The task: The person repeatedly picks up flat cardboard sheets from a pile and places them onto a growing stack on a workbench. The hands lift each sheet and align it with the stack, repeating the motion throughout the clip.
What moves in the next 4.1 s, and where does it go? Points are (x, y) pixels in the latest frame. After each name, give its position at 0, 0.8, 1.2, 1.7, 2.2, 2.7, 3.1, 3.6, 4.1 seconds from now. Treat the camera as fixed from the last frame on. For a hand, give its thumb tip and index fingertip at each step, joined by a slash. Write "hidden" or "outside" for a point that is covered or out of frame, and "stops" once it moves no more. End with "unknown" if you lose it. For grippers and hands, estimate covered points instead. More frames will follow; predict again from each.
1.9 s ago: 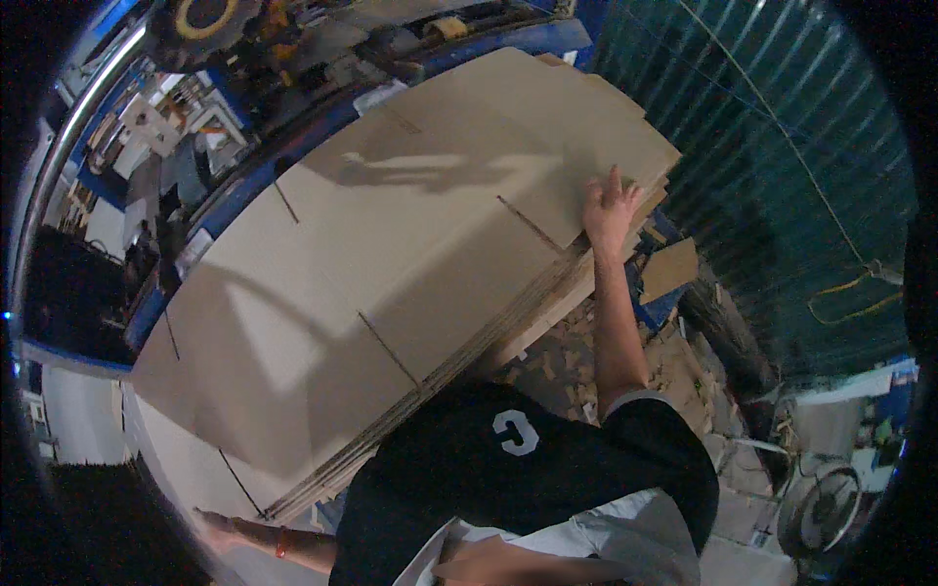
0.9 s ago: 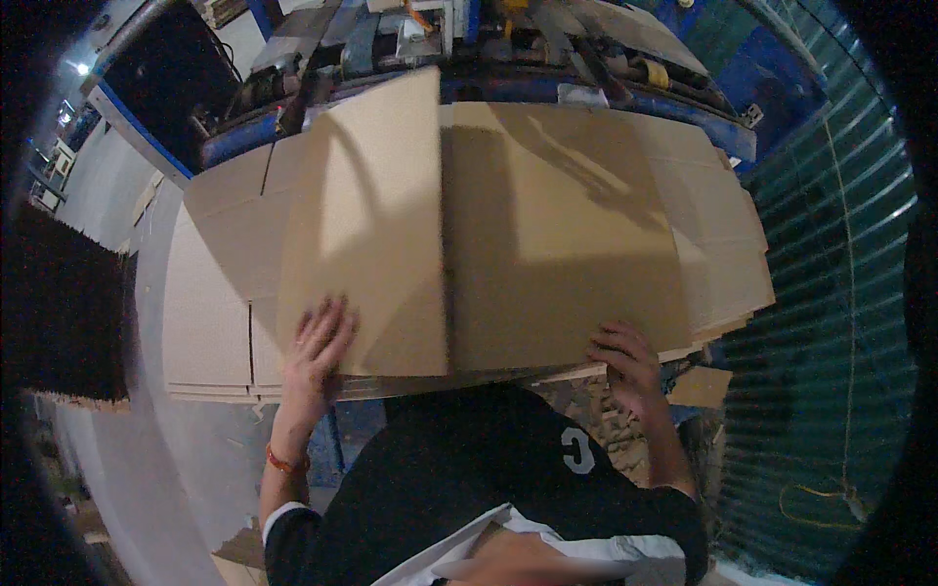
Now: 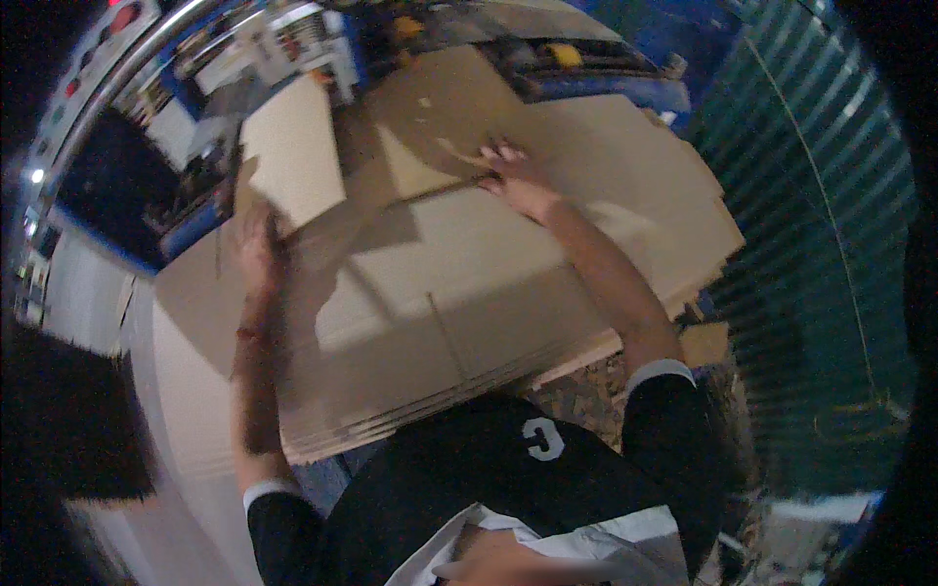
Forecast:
slotted cardboard sheet: (432, 271) (448, 263) (416, 277) (412, 269) (380, 180) (370, 87) hidden hidden hidden
slotted cardboard sheet: hidden hidden hidden (194, 359) (194, 359) (194, 359) (446, 253) (397, 268) (387, 285)
left hand: (280, 232)/(261, 203) (169, 451)/(160, 455) (178, 444)/(176, 431) (320, 408)/(329, 371) (288, 295)/(284, 249) (197, 364)/(157, 380) (184, 429)/(171, 444) (156, 443)/(157, 425) (231, 432)/(217, 415)
right hand: (481, 186)/(485, 143) (703, 245)/(720, 244) (714, 262)/(730, 241) (571, 348)/(548, 327) (500, 242)/(491, 190) (635, 212)/(662, 191) (665, 239)/(683, 233) (731, 216)/(732, 200) (621, 343)/(622, 318)

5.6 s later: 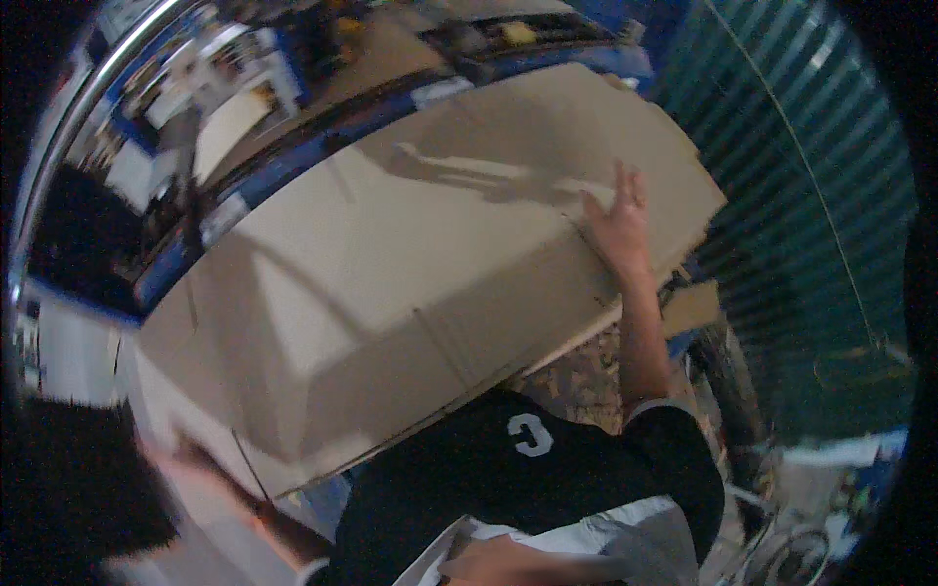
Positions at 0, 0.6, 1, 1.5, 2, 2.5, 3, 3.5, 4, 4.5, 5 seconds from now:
slotted cardboard sheet: (403, 264) (410, 259) (375, 293) (370, 283) (330, 206) (320, 122) hidden hidden hidden hidden hidden
slotted cardboard sheet: hidden hidden hidden (182, 409) (182, 409) (182, 409) (417, 263) (359, 288) (379, 306) (358, 258) (313, 137)
left hand: (230, 376)/(229, 343) (196, 492)/(190, 485) (185, 487)/(172, 478) (308, 438)/(314, 399) (246, 336)/(244, 294) (220, 331)/(183, 299) (197, 470)/(187, 485) (133, 492)/(131, 480) (282, 465)/(269, 439) (294, 400)/(289, 357) (244, 260)/(215, 225)
right hand: (585, 198)/(619, 167) (668, 209)/(692, 200) (697, 238)/(715, 208) (568, 339)/(540, 326) (494, 239)/(476, 188) (494, 196)/(501, 153) (624, 218)/(651, 206) (670, 195)/(683, 188) (560, 365)/(540, 348) (511, 307)/(489, 263) (438, 187)/(436, 146)

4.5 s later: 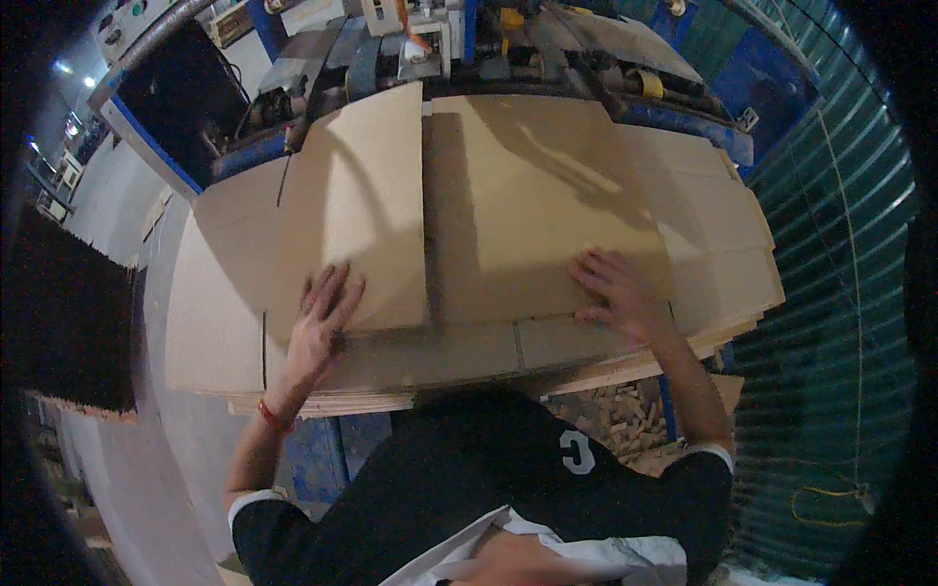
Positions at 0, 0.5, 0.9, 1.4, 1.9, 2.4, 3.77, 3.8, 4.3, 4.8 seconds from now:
slotted cardboard sheet: (469, 217) (454, 100) (454, 49) hidden hidden hidden hidden hidden hidden hidden
slotted cardboard sheet: (469, 352) (469, 352) (469, 352) (507, 242) (479, 250) (462, 249) hidden hidden hidden hidden
slotted cardboard sheet: hidden hidden hidden hidden hidden (220, 283) (492, 243) (496, 241) (481, 242) (472, 259)
left hand: (342, 323)/(362, 279) (346, 179)/(335, 134) (209, 329)/(182, 322) (130, 352)/(114, 338) (133, 331)/(126, 316) (356, 364)/(378, 326) (200, 346)/(185, 349) (205, 342)/(184, 345) (143, 341)/(148, 332) (341, 379)/(366, 339)
right hand: (578, 318)/(574, 273) (549, 191)/(560, 154) (697, 298)/(732, 297) (736, 285)/(748, 282) (773, 304)/(792, 291) (600, 359)/(581, 346) (694, 288)/(717, 285) (693, 283)/(715, 280) (753, 262)/(754, 260) (591, 375)/(578, 358)

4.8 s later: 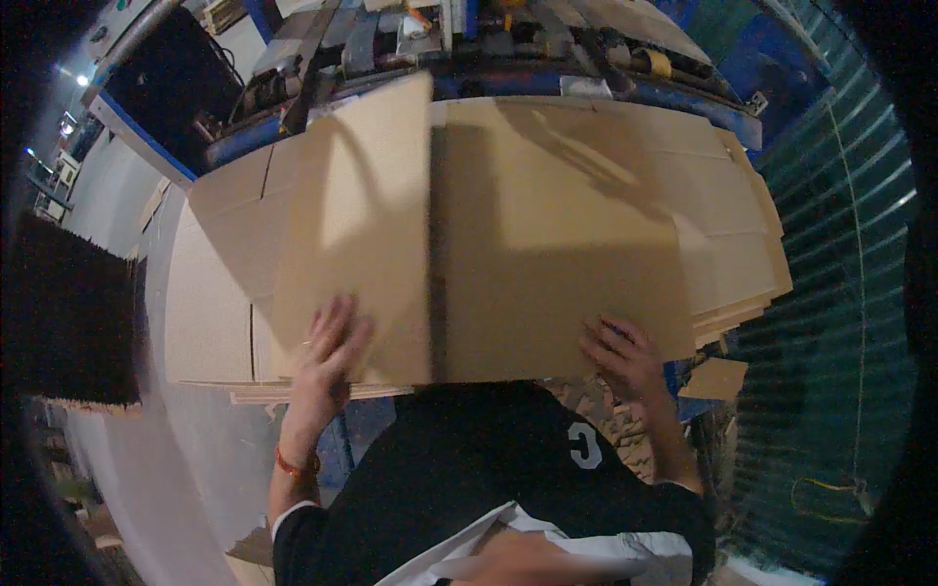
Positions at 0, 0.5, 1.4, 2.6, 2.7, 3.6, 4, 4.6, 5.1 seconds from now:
slotted cardboard sheet: (476, 242) (471, 184) (452, 76) hidden hidden hidden hidden hidden hidden
slotted cardboard sheet: (223, 271) (223, 271) (223, 271) (223, 271) (223, 271) (478, 233) (471, 194) (452, 70) hidden
slotted cardboard sheet: hidden hidden hidden hidden hidden (227, 277) (227, 277) (227, 277) (432, 237)
left hand: (343, 367)/(367, 326) (348, 288)/(363, 237) (335, 152)/(329, 108) (201, 355)/(180, 343) (187, 350)/(164, 339) (345, 357)/(372, 317) (342, 316)/(366, 271) (334, 168)/(297, 121) (221, 345)/(195, 368)
right hand: (597, 361)/(585, 344) (578, 300)/(571, 244) (558, 146)/(560, 121) (757, 360)/(775, 371) (746, 346)/(757, 350) (604, 353)/(581, 338) (596, 299)/(592, 245) (589, 189)/(604, 151) (721, 292)/(730, 271)

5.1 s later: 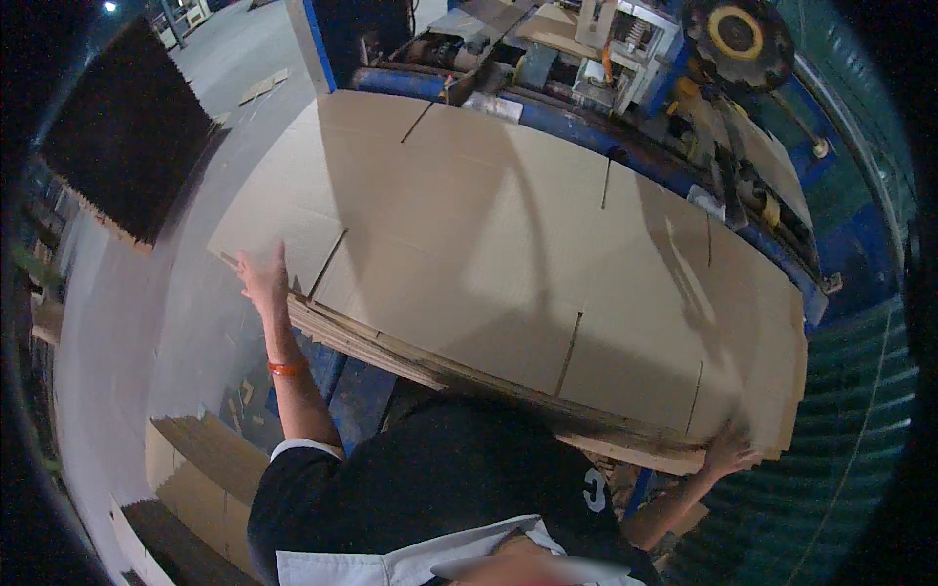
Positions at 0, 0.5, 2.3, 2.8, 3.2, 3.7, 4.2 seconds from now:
slotted cardboard sheet: (535, 264) (568, 270) hidden hidden hidden hidden hidden
slotted cardboard sheet: hidden hidden (524, 256) (546, 176) (561, 283) (616, 321) (575, 289)
left hand: (277, 246)/(238, 251) (229, 205)/(230, 202) (503, 377)/(523, 330) (476, 319)/(466, 261) (211, 266)/(203, 231) (240, 221)/(245, 208) (399, 327)/(449, 309)
right hand: (726, 433)/(742, 418) (777, 428)/(785, 423) (678, 193)/(689, 192) unknown

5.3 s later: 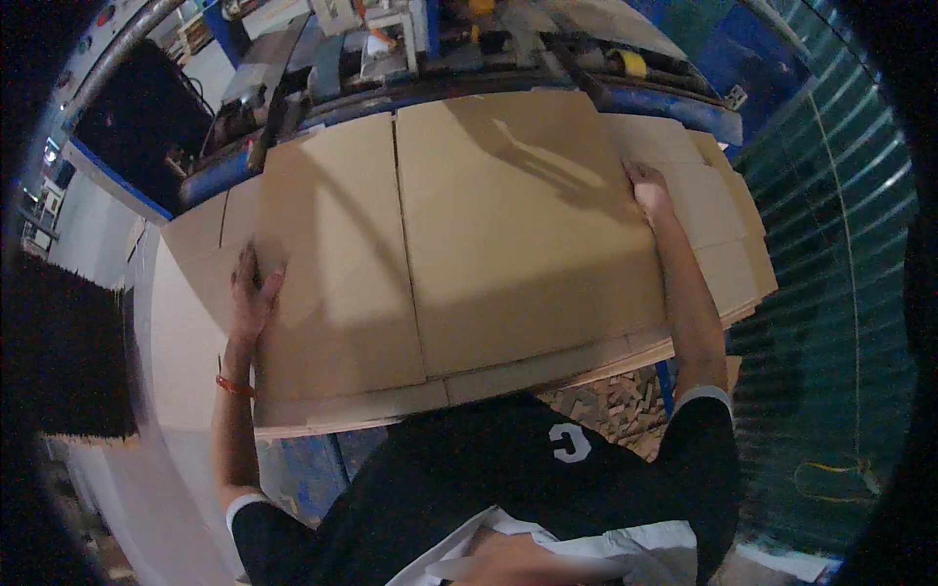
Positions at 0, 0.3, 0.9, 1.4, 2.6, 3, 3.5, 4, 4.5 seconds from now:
slotted cardboard sheet: (454, 234) (441, 237) (440, 228) (440, 180) hidden hidden hidden hidden hidden
slotted cardboard sheet: (198, 308) (198, 308) (198, 308) (198, 308) (467, 240) (435, 271) (449, 261) (460, 252) (450, 247)
left hand: (278, 270)/(253, 245) (278, 265)/(252, 242) (363, 382)/(322, 308) (334, 328)/(301, 268) (155, 406)/(154, 403) (173, 410)/(167, 394) (319, 395)/(333, 366) (272, 337)/(257, 292) (272, 265)/(253, 239)
right hand: (626, 166)/(626, 165) (623, 165)/(624, 159) (613, 306)/(610, 247) (600, 286)/(589, 231) (737, 287)/(751, 288) (730, 315)/(753, 293) (576, 383)/(552, 370) (646, 226)/(650, 214) (638, 183)/(642, 182)

